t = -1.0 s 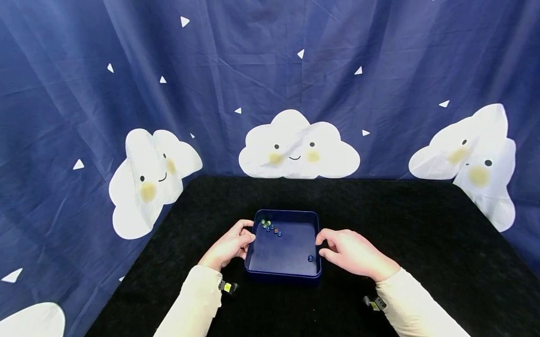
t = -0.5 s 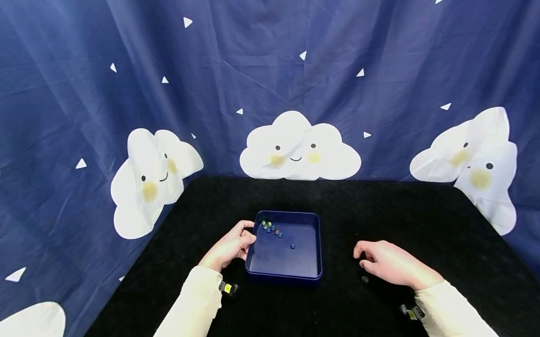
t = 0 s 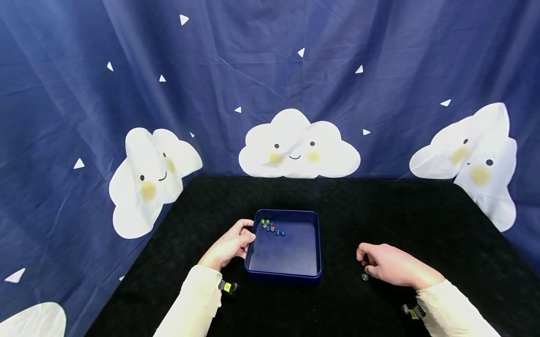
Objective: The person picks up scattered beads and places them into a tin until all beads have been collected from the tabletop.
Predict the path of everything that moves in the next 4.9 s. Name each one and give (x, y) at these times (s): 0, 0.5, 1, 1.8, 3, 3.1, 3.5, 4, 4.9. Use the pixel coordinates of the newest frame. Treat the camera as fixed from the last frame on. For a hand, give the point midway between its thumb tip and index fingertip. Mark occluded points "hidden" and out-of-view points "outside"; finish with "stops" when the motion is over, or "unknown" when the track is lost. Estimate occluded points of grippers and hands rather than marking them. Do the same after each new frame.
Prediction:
red bead: (364, 263) (362, 261) (351, 258) (325, 253) (266, 230) stops
dark glass bead: (364, 276) (364, 276) (364, 276) (364, 276) (364, 276) (364, 276) (364, 276) (363, 268) (361, 254)
right hand: (363, 268) (363, 264) (351, 262) (326, 256) (317, 251) (319, 250) (344, 251) (357, 274) (360, 257)

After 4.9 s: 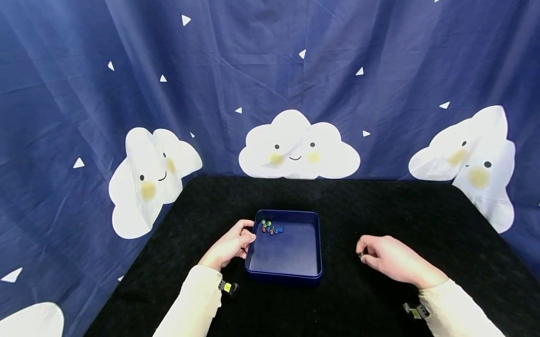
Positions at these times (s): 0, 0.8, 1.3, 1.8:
dark glass bead: (361, 255) (311, 233) (303, 233) (299, 252)
right hand: (361, 258) (309, 234) (301, 236) (307, 234)

